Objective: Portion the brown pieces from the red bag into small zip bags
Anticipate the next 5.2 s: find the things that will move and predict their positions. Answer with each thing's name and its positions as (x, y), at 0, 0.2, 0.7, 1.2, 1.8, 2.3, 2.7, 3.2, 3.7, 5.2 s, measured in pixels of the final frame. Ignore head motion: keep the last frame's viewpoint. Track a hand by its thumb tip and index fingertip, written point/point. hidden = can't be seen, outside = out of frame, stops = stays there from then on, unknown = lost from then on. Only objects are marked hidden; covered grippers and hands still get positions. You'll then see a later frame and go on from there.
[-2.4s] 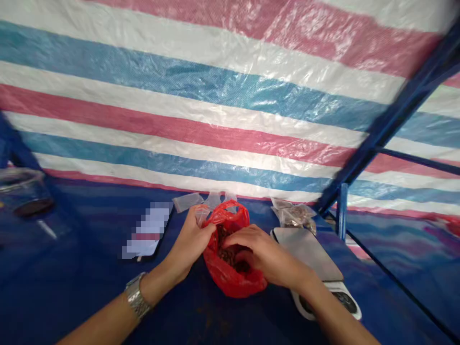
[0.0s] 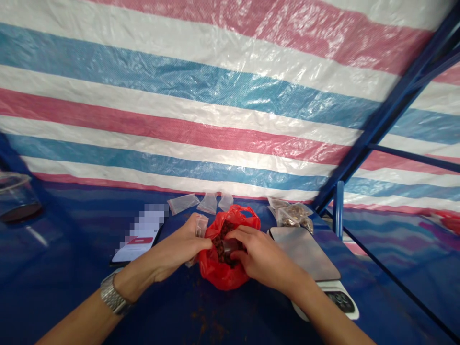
small clear zip bag: (199, 228) (197, 224) (205, 226) (213, 236) (206, 229) (203, 224) (204, 226) (209, 233) (211, 234) (213, 237)
small clear plastic scoop cup: (230, 246) (229, 243) (227, 233) (222, 231) (235, 231) (235, 241) (226, 237) (223, 227) (225, 226) (227, 226)
red plastic bag of brown pieces: (227, 250) (228, 250) (224, 255) (224, 255) (224, 255) (226, 249) (233, 240) stops
left hand: (213, 241)/(212, 228) (214, 236)/(212, 227) (221, 230)/(214, 229) (231, 237)/(225, 236) (220, 230)/(213, 230) (219, 230)/(210, 226) (221, 224)/(215, 222) (218, 231)/(218, 227) (222, 231)/(223, 226) (226, 240)/(224, 235)
right hand: (240, 250)/(225, 246) (239, 253)/(222, 244) (233, 240)/(224, 231) (235, 237)/(218, 223) (244, 233)/(230, 225) (238, 242)/(228, 234) (234, 240)/(225, 228) (233, 230)/(223, 213) (243, 230)/(229, 215) (239, 227)/(226, 215)

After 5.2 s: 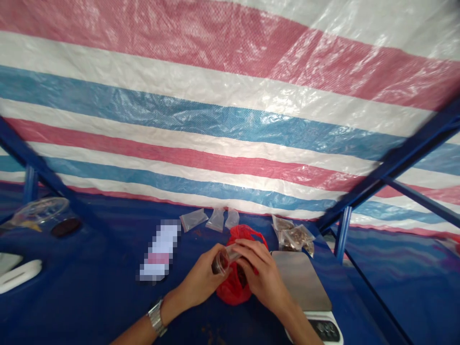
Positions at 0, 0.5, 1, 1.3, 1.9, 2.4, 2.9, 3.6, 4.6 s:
small clear zip bag: (221, 262) (218, 260) (219, 255) (237, 260) (301, 274) (303, 274) (303, 274) (303, 268) (248, 258)
small clear plastic scoop cup: (233, 253) (241, 248) (244, 254) (245, 255) stops
left hand: (232, 268)/(230, 262) (227, 263)/(228, 250) (231, 259)/(225, 246) (249, 273)/(238, 241) (234, 258)/(238, 257) (226, 251)/(230, 255) (222, 248)/(226, 251) (224, 248)/(225, 253) (230, 260)/(227, 263)
right hand: (244, 259)/(233, 249) (248, 254)/(243, 243) (243, 270)/(241, 242) (242, 269)/(238, 247) (312, 271)/(307, 252) (323, 273)/(314, 260) (304, 275)/(304, 255) (301, 271)/(301, 256) (250, 258)/(244, 254)

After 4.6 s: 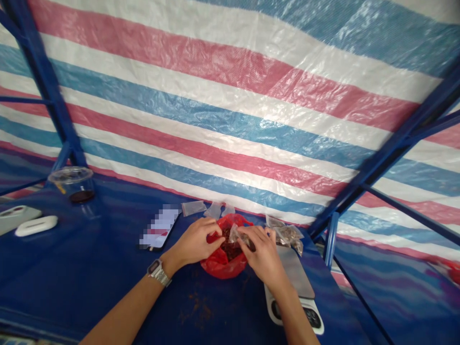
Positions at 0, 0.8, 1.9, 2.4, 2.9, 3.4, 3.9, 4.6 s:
small clear zip bag: (239, 237) (226, 229) (210, 228) (220, 231) (222, 232) (221, 229) (221, 234) (234, 223)
small clear plastic scoop cup: (237, 241) (237, 241) (223, 235) (229, 223) (227, 227) (239, 218) hidden hidden
left hand: (223, 237)/(220, 240) (227, 234)/(230, 221) (214, 216)/(213, 219) (224, 238)/(227, 228) (225, 238)/(229, 224) (225, 235)/(228, 225) (221, 228)/(226, 216) (227, 233)/(224, 216)
right hand: (241, 238)/(236, 233) (234, 242)/(234, 229) (231, 239)/(222, 232) (236, 229)/(230, 218) (238, 232)/(225, 222) (243, 227)/(234, 214) (222, 239)/(222, 221) (241, 223)/(235, 220)

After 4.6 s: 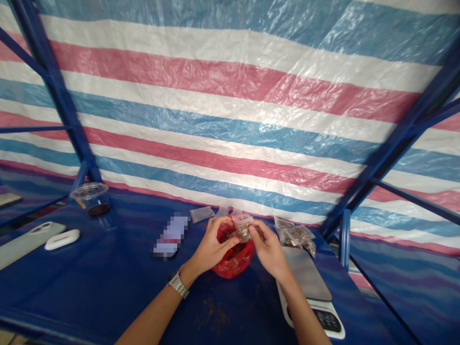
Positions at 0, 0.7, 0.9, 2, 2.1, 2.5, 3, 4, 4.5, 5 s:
small clear zip bag: (243, 227) (238, 231) (237, 235) (236, 239) stops
left hand: (237, 237)/(232, 221) (235, 230)/(241, 225) (236, 236)/(241, 231) (234, 231)/(237, 232) (238, 236)/(240, 235) (220, 223)/(224, 224) (212, 220)/(210, 225) (232, 233)/(235, 232) (236, 232)/(238, 232) (233, 233)/(242, 231)
right hand: (249, 227)/(244, 224) (245, 229)/(241, 221) (246, 229)/(243, 229) (244, 233)/(247, 226) (247, 232)/(250, 229) (245, 233)/(247, 229) (245, 235)/(247, 230) (248, 233)/(253, 224) (249, 231)/(254, 222) (244, 232)/(251, 220)

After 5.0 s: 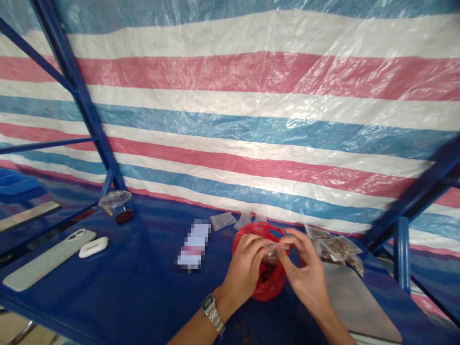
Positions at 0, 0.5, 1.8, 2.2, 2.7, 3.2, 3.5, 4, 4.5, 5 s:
small clear zip bag: (272, 254) (269, 250) (267, 247) (268, 256) (270, 246) (245, 231) (240, 235) (243, 245) (249, 233) (270, 240)
small clear plastic scoop cup: hidden hidden hidden hidden hidden hidden (270, 246) (262, 253) (263, 247) hidden
left hand: (264, 246)/(274, 244) (262, 240)/(265, 245) (261, 246)/(261, 236) (271, 246)/(268, 260) (274, 261)/(266, 234) (252, 232)/(253, 227) (247, 234)/(245, 238) (248, 232)/(252, 234) (252, 231)/(253, 220) (270, 248)/(266, 222)
right hand: (278, 245)/(284, 231) (275, 243)/(281, 228) (272, 248)/(268, 251) (268, 256)/(266, 258) (278, 241)/(281, 250) (272, 243)/(270, 240) (272, 250)/(265, 244) (272, 256)/(259, 249) (270, 248)/(263, 234) (278, 253)/(275, 229)

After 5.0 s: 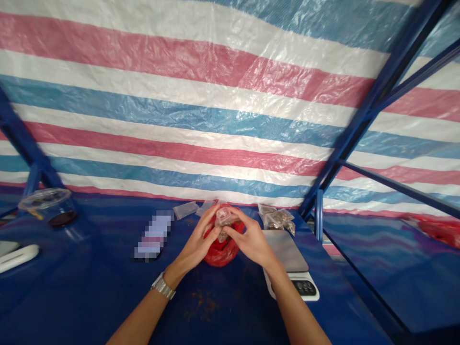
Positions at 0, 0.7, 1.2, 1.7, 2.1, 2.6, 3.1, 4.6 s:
small clear zip bag: (225, 221) (279, 246) stops
left hand: (221, 227)/(221, 207) (216, 229)/(221, 217) (215, 229)/(222, 226) (252, 239)/(251, 238) (261, 232)/(261, 237) (258, 235)/(263, 234) (262, 234)/(266, 237) (223, 225)/(232, 224)
right hand: (228, 230)/(227, 211) (297, 213)/(293, 212) (295, 218)/(289, 221) (299, 217)/(292, 221) (302, 216)/(294, 220) (303, 215)/(294, 219) (303, 215)/(295, 220) (280, 240)/(277, 228)

